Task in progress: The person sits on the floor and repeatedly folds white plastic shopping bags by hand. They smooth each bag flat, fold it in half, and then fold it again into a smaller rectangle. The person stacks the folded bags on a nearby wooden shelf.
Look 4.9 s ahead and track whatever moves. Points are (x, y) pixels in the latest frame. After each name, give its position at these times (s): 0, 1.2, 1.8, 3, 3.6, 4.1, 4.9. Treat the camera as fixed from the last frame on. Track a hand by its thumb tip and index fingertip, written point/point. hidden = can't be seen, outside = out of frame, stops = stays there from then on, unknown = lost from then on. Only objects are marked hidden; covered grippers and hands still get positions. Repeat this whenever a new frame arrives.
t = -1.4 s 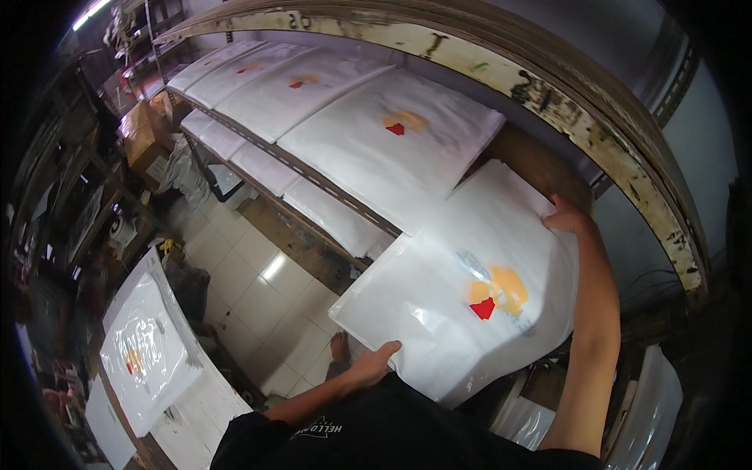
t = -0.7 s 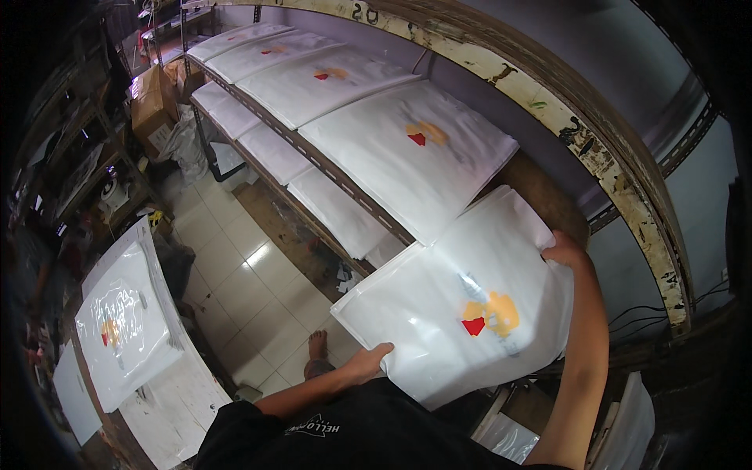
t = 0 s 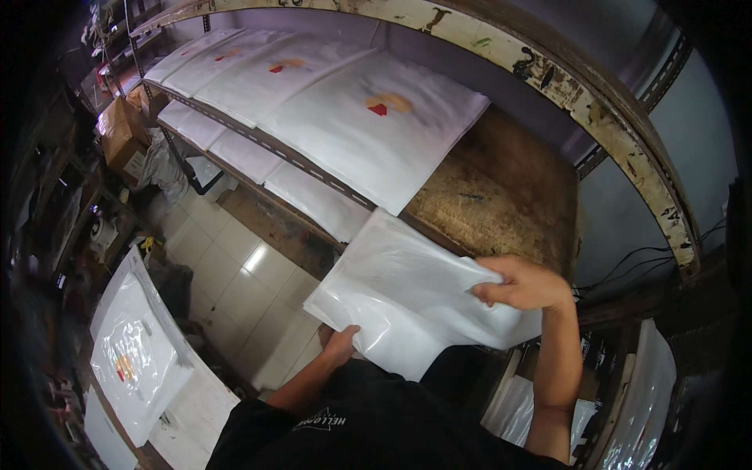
bundle of white printed plastic bags: (405, 300) (241, 306) (245, 315) (261, 281) (261, 290) (261, 285) (193, 292)
stack of white printed plastic bags: (374, 123) (374, 123) (374, 123) (363, 126) (353, 117) (295, 91) (245, 225)
left hand: (358, 325)/(357, 318) (253, 288)/(259, 288) (251, 302)/(255, 302) (261, 290)/(263, 288) (264, 296)/(265, 294) (261, 293)/(264, 291) (196, 277)/(212, 269)
right hand: (476, 294)/(471, 288) (304, 284)/(290, 258) (447, 82)/(451, 69) (444, 89)/(446, 83) (447, 83)/(442, 71) (424, 75)/(421, 71) (192, 198)/(194, 193)

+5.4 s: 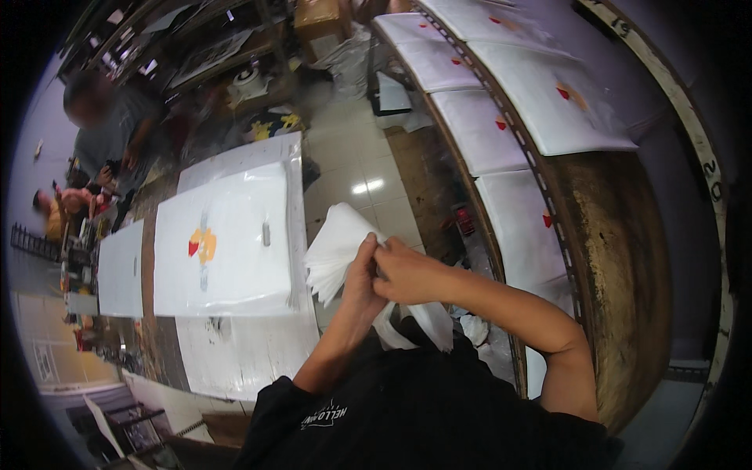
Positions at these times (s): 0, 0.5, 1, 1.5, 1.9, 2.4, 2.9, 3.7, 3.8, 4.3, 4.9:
bundle of white printed plastic bags: (353, 256) (377, 226) (373, 184) (378, 172) (378, 165) (378, 158) (374, 130) (344, 119) (339, 122) (365, 143) (349, 120)
stack of white printed plastic bags: (558, 99) (558, 99) (558, 99) (546, 98) (545, 99) (528, 47) outside hidden hidden hidden hidden
left hand: (365, 236)/(390, 241) (381, 210)/(383, 215) (370, 177)/(373, 181) (362, 163)/(364, 168) (363, 157)/(364, 162) (369, 152)/(371, 158) (381, 128)/(384, 135) (354, 106)/(370, 121) (355, 112)/(374, 125) (352, 115)/(362, 122) (344, 110)/(347, 115)
right hand: (379, 286)/(377, 249) (491, 148)/(483, 127) (621, 121)/(626, 114) (613, 123)/(616, 123) (616, 127)/(618, 122) (615, 106)/(609, 104) (579, 52)/(569, 50) (367, 132)/(367, 131) (362, 141)/(362, 135) (389, 96)/(385, 92) (574, 44)/(579, 42)

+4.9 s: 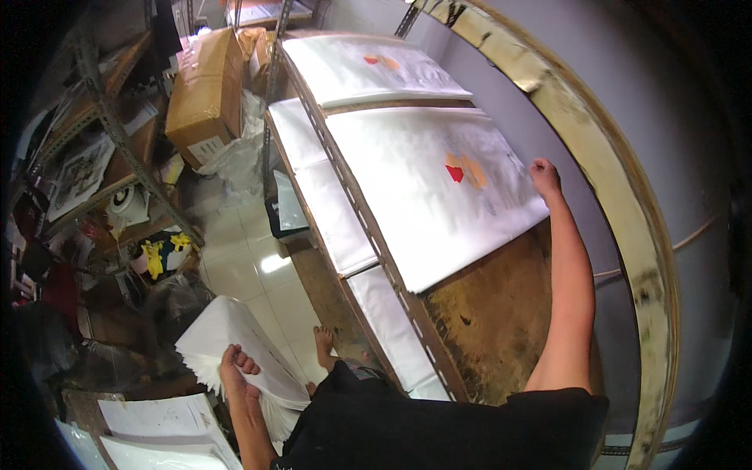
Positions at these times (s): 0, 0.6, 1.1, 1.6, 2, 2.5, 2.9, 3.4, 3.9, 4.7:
bundle of white printed plastic bags: (241, 358) (250, 332) (240, 318) (225, 307) (218, 290) (184, 310) (171, 300) (196, 290) (193, 255) (199, 255)
stack of white printed plastic bags: (441, 188) (426, 188) (425, 173) (344, 129) (280, 153) (218, 273) hidden hidden hidden hidden
left hand: (230, 343)/(236, 348) (221, 324)/(224, 329) (217, 312)/(220, 317) (217, 295)/(221, 302) (218, 279)/(225, 285) (180, 278)/(199, 275) (172, 278)/(194, 277) (185, 266)/(188, 270) (177, 253)/(178, 260) (179, 257)/(178, 264)
right hand: (528, 166)/(534, 160) (512, 166)/(513, 164) (516, 160)/(513, 154) (496, 144)/(483, 130) (395, 113)/(385, 88) (195, 285)/(186, 259) (195, 317)/(183, 285) (229, 169)/(226, 157) (458, 81)/(466, 79) (454, 85)/(462, 86)

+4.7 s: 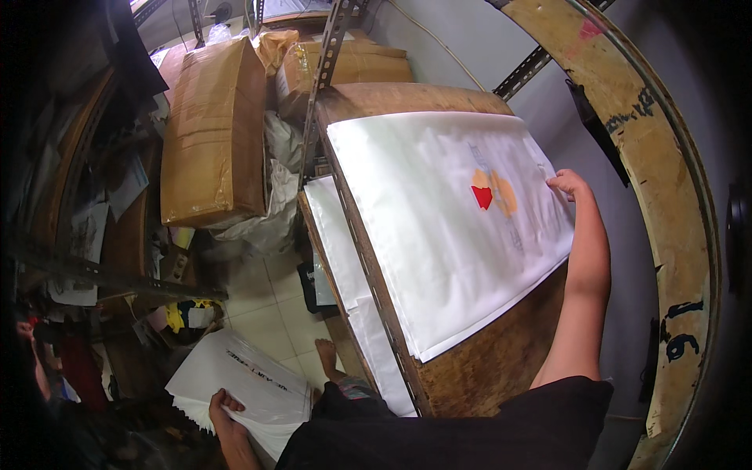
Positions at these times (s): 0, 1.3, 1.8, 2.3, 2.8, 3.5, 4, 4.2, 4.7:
bundle of white printed plastic bags: (241, 385) (248, 380) (248, 380) (249, 379) (250, 378) (249, 379) (252, 388) (255, 390) (228, 411)
stack of white printed plastic bags: (456, 214) (449, 217) (452, 216) (449, 215) (447, 214) (451, 214) (444, 230) (418, 268) (279, 460)
left hand: (220, 389)/(220, 397) (226, 384)/(226, 390) (227, 386)/(227, 392) (228, 385)/(229, 391) (230, 382)/(231, 389) (232, 383)/(232, 389) (233, 387)/(234, 393) (236, 388)/(237, 394) (232, 400)/(236, 403)
right hand: (548, 183)/(553, 179) (551, 189)/(549, 176) (557, 179)/(554, 166) (547, 179)/(548, 173) (544, 178)/(548, 173) (554, 180)/(557, 170) (551, 186)/(545, 167) (540, 194)/(531, 167) (371, 397)/(351, 278)

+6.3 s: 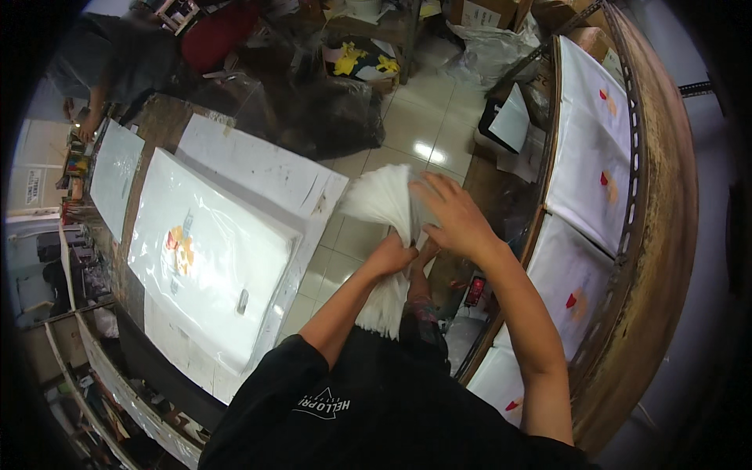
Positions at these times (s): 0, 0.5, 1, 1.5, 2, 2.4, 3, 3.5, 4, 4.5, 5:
bundle of white printed plastic bags: (385, 229) (351, 283) (364, 306) (394, 239) (396, 245) (387, 251) (392, 250) (388, 258) (387, 256) (379, 263) (375, 270)
left hand: (417, 251)/(416, 240) (375, 315)/(376, 307) (364, 321)/(372, 314) (388, 259)/(400, 255) (379, 285)/(378, 283) (366, 273)/(376, 263) (338, 268)/(344, 263) (341, 285)/(348, 282) (353, 283)/(357, 281) (343, 292)/(347, 289) (332, 293)/(339, 293)
right hand: (426, 225)/(414, 192) (400, 306)/(394, 297) (396, 314)/(392, 310) (424, 264)/(424, 261) (395, 290)/(394, 288) (401, 288)/(398, 281) (391, 294)/(390, 291) (377, 301)/(377, 298) (374, 303)/(375, 299) (404, 254)/(412, 243) (398, 248)/(408, 230)

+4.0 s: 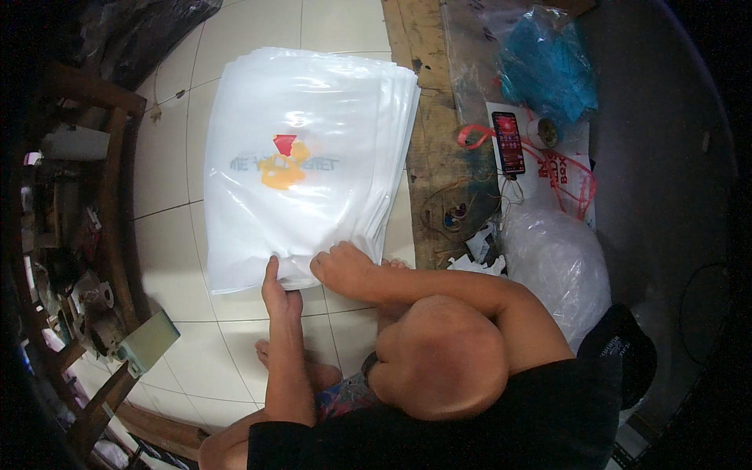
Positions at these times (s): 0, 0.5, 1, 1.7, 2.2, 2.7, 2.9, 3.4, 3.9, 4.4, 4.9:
bundle of white printed plastic bags: (303, 167) (301, 195) (295, 207) (294, 212) (288, 224) (295, 233) (296, 231) (303, 233) (283, 218) (274, 248) (271, 258)
left hand: (268, 259)/(277, 253) (261, 290)/(268, 280) (241, 303)/(256, 296) (252, 308)/(255, 308) (253, 320)/(256, 322) (257, 325)/(260, 327) (260, 324)/(262, 327) (258, 322)/(260, 325) (244, 298)/(247, 301) (248, 309)/(250, 307) (239, 305)/(243, 300)
right hand: (329, 278)/(326, 268) (332, 132)/(338, 105) (318, 138)/(321, 98) (309, 132)/(310, 99) (298, 143)/(293, 116) (305, 153)/(300, 130) (308, 152)/(304, 126) (324, 154)/(321, 139) (317, 134)/(314, 116) (287, 195)/(286, 155) (304, 199)/(301, 166)

